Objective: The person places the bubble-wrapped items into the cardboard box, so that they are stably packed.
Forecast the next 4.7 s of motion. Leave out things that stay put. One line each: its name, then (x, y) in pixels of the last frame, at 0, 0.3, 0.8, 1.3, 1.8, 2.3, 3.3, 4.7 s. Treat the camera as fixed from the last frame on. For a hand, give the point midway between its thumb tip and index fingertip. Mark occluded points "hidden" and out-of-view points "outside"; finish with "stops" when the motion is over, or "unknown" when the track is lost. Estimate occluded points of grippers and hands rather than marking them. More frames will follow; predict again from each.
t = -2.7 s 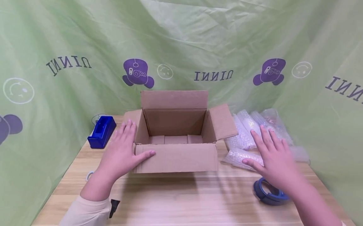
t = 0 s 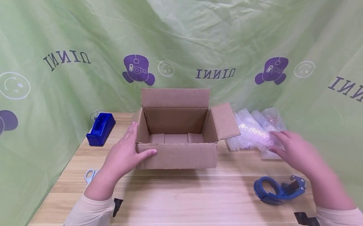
short bubble-wrapped pinkish item: (255, 134) (261, 114) (242, 92) (202, 86) (176, 98) (173, 113) (178, 142) (178, 142)
right hand: (271, 141) (277, 123) (256, 99) (217, 90) (189, 99) (184, 114) (184, 118) (226, 98)

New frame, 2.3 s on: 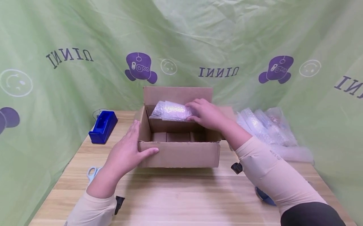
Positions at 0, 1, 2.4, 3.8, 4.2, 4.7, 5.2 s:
short bubble-wrapped pinkish item: (175, 112) (181, 141) stops
right hand: (187, 113) (186, 117) (229, 97) (288, 151) (289, 154) (288, 156) (290, 151)

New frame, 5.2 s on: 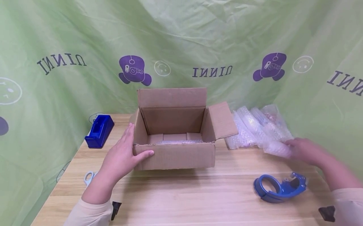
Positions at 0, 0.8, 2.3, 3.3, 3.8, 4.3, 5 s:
slim bubble-wrapped item: (282, 149) (263, 115) (181, 98) (174, 118) (180, 136) stops
right hand: (286, 148) (269, 121) (189, 100) (177, 118) (178, 120) (180, 114) (226, 86)

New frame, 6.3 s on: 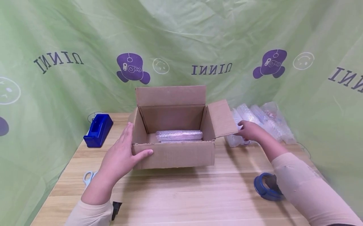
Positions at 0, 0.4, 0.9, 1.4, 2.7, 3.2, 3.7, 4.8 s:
flat bubble-wrapped item with red label: (234, 136) (234, 134) (239, 128) (239, 108) (203, 82) (179, 102) (174, 122) (177, 141)
right hand: (237, 130) (237, 133) (244, 128) (252, 112) (222, 87) (198, 103) (192, 118) (191, 132)

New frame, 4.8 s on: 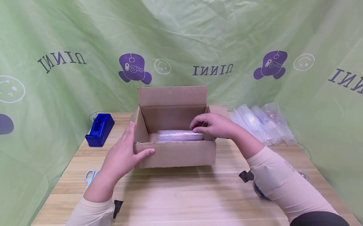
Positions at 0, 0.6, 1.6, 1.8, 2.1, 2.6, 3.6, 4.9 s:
long bubble-wrapped roll: (244, 131) (244, 131) (244, 131) (244, 131) (244, 131) (242, 127) (242, 119) (214, 80)
right hand: (192, 131) (202, 112) (240, 112) (242, 118) (243, 127) (242, 132) (245, 120) (223, 90)

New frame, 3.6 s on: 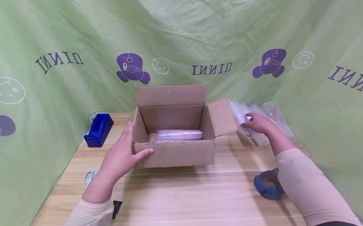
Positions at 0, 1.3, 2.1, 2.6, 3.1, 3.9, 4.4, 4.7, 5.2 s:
long bubble-wrapped roll: (241, 118) (212, 79) (176, 103) (175, 116) (179, 131) stops
right hand: (244, 119) (221, 89) (188, 108) (187, 118) (189, 121) (191, 112) (227, 86) (246, 93) (255, 114)

